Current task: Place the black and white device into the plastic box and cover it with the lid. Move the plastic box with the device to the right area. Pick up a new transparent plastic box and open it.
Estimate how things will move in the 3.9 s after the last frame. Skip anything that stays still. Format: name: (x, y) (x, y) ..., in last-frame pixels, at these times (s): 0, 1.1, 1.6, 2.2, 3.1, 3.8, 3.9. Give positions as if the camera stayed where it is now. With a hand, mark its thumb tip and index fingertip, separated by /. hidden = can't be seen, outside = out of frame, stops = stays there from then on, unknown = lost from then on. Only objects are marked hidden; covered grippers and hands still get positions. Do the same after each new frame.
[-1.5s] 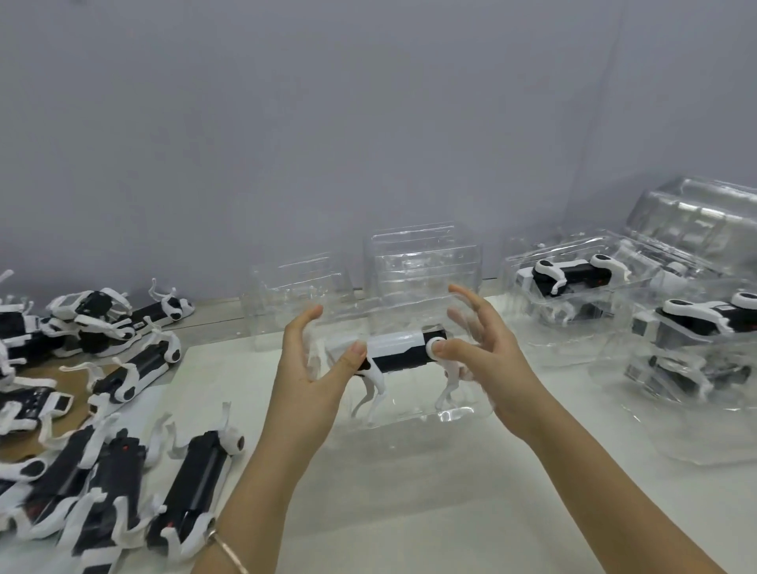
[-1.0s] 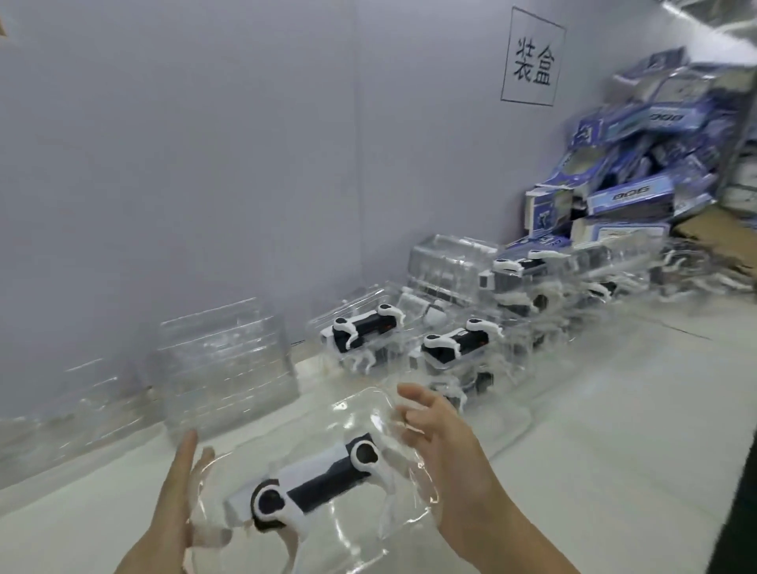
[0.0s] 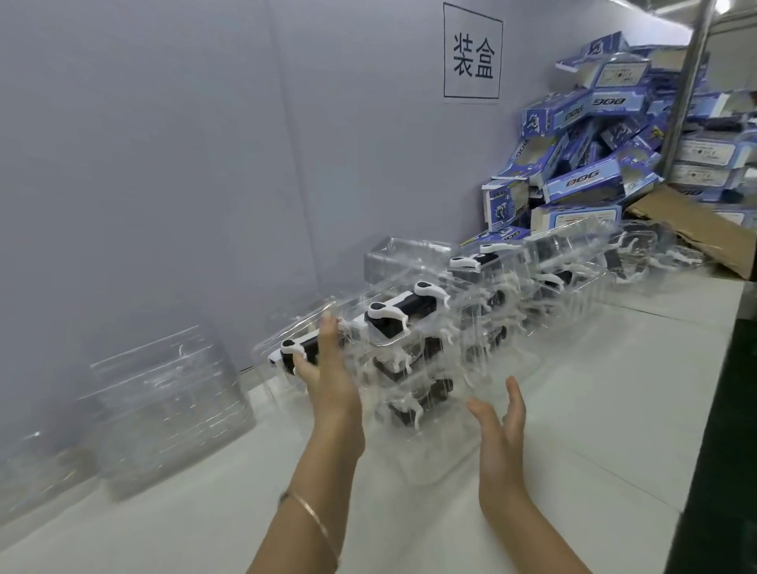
clear plastic box: hidden hidden hidden hidden hidden (170, 512) outside
stack of clear plastic boxes: (168, 412) (168, 412) (168, 412) (150, 413) (35, 480) outside outside
left hand: (338, 310)/(304, 339) (318, 339)/(374, 405) (176, 439)/(215, 500) (53, 520)/(119, 515) (104, 495)/(51, 477) outside outside/(11, 539)
right hand: (461, 397)/(502, 368) (471, 396)/(489, 363) (394, 441)/(427, 396) (180, 453)/(127, 381) (65, 543)/(117, 379) (215, 563)/(186, 526) outside

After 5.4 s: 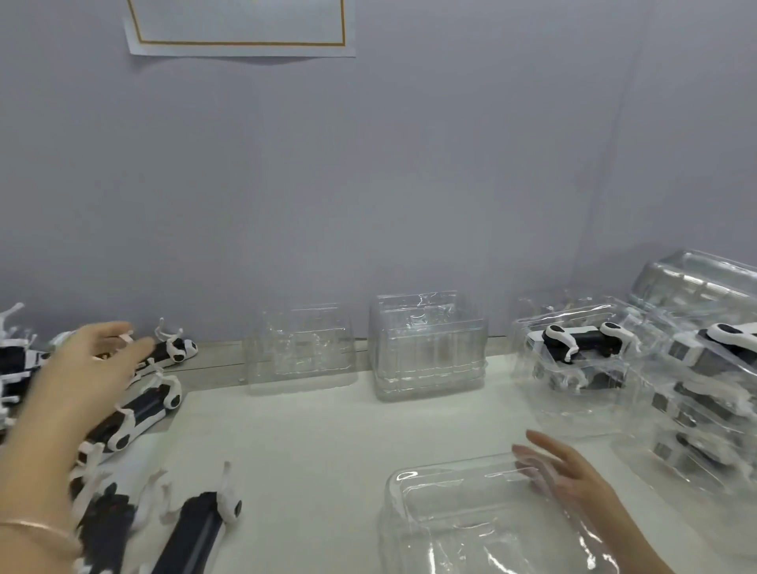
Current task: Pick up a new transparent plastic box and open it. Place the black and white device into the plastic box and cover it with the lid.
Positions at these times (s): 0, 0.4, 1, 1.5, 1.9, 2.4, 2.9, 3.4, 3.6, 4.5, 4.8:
black and white robot dog: hidden hidden (204, 306) (385, 372) (441, 385) (450, 385) (396, 453) (394, 481) (395, 486) (398, 433) (387, 432)
clear plastic box: (491, 527) (460, 511) outside outside outside (403, 553) (401, 545) (401, 524) (399, 523) (400, 467) (387, 465)
right hand: (536, 495)/(521, 452) (524, 515)/(507, 464) (467, 479)/(453, 441) (407, 414)/(413, 332) (422, 381)/(422, 389) (442, 410)/(443, 363) (406, 454)/(377, 420) (395, 484)/(369, 450) (393, 457)/(381, 422) (438, 419)/(442, 374) (426, 421)/(436, 375)

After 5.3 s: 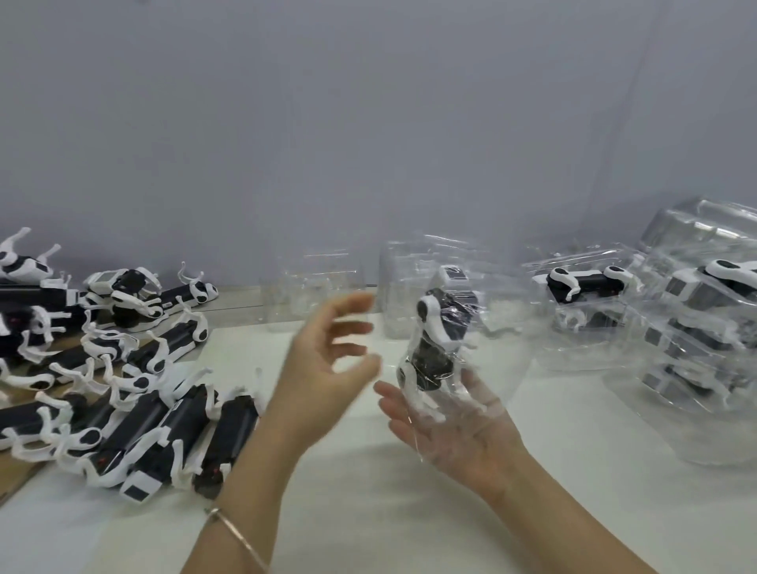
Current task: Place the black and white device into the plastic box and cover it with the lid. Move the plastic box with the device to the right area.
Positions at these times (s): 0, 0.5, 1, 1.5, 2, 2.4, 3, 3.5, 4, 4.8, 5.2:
black and white robot dog: (440, 337) (425, 354) (424, 335) (435, 331) (672, 206) (746, 223) (740, 225) stops
clear plastic box: (464, 361) (438, 353) (415, 347) (431, 353) (641, 247) (720, 247) (717, 239) stops
stack of clear plastic boxes: (428, 272) (428, 272) (428, 272) (428, 272) (428, 272) (428, 272) (428, 272) (428, 272) (428, 272) (428, 272) (442, 251)
stack of boxed robot dogs: (693, 363) (693, 363) (693, 363) (693, 363) (693, 363) (693, 363) (693, 363) outside outside (712, 344) (712, 344)
left hand: (383, 354)/(376, 298) (442, 371)/(427, 333) (387, 329)/(351, 268) (416, 326)/(348, 264) outside/(665, 193) outside/(674, 198) (731, 276)/(659, 331) outside/(729, 330) outside (374, 333)/(386, 347) (382, 330)/(389, 346)

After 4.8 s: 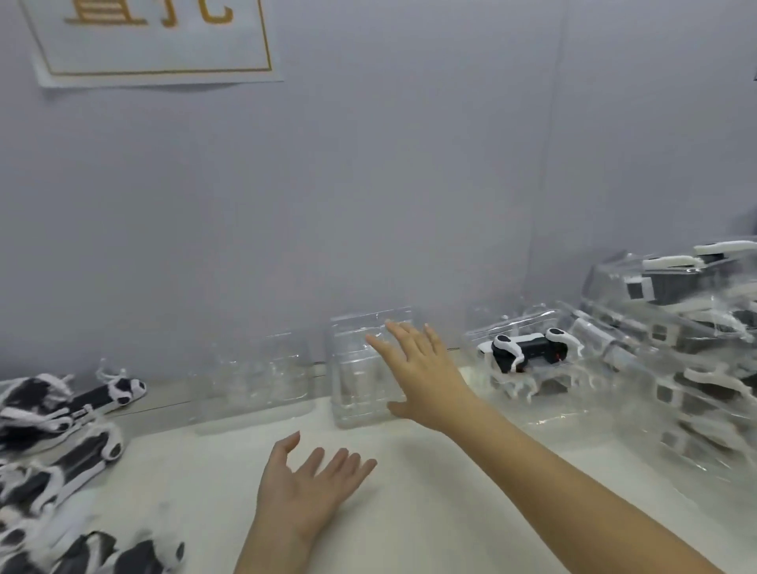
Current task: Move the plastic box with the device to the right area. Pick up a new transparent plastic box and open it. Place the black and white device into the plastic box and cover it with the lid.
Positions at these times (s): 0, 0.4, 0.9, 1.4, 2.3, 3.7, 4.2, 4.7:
stack of clear plastic boxes: (378, 367) (380, 368) (357, 388) (361, 403) (254, 357) (375, 365) stops
clear plastic box: hidden hidden hidden hidden (416, 534) (373, 549) (332, 559) (332, 559)
left hand: (314, 431)/(333, 442) (325, 426)/(338, 438) (376, 407)/(368, 403) (359, 399)/(358, 390) (242, 367)/(246, 355) outside/(294, 473) unknown
right hand: (388, 401)/(370, 334) (386, 425)/(370, 354) (348, 409)/(402, 320) (372, 410)/(408, 334) outside/(386, 559) (434, 556)/(429, 459) unknown

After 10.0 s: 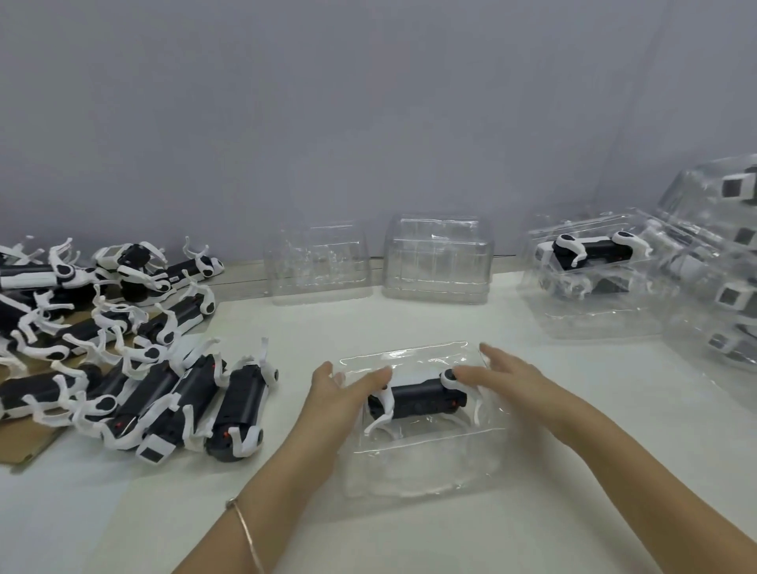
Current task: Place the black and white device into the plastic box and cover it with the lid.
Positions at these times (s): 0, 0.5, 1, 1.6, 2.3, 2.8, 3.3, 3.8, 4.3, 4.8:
black and white robot dog: (418, 399) (420, 356) (405, 349) (403, 354) (433, 333) (436, 337) (438, 319) (450, 327) (606, 196) (607, 205)
clear plastic box: (422, 420) (422, 378) (407, 370) (405, 369) hidden hidden (437, 335) (451, 344) (601, 205) (601, 217)
left hand: (388, 369)/(354, 358) (401, 342)/(365, 296) (383, 348)/(368, 323) (380, 340)/(348, 303) (435, 363)/(416, 319) (455, 342)/(428, 318) (374, 291)/(358, 260) (424, 335)/(374, 271) (554, 225)/(515, 185) (596, 218)/(518, 200)
right hand: (447, 370)/(458, 351) (460, 348)/(455, 301) (440, 348)/(451, 284) (443, 356)/(455, 305) unknown

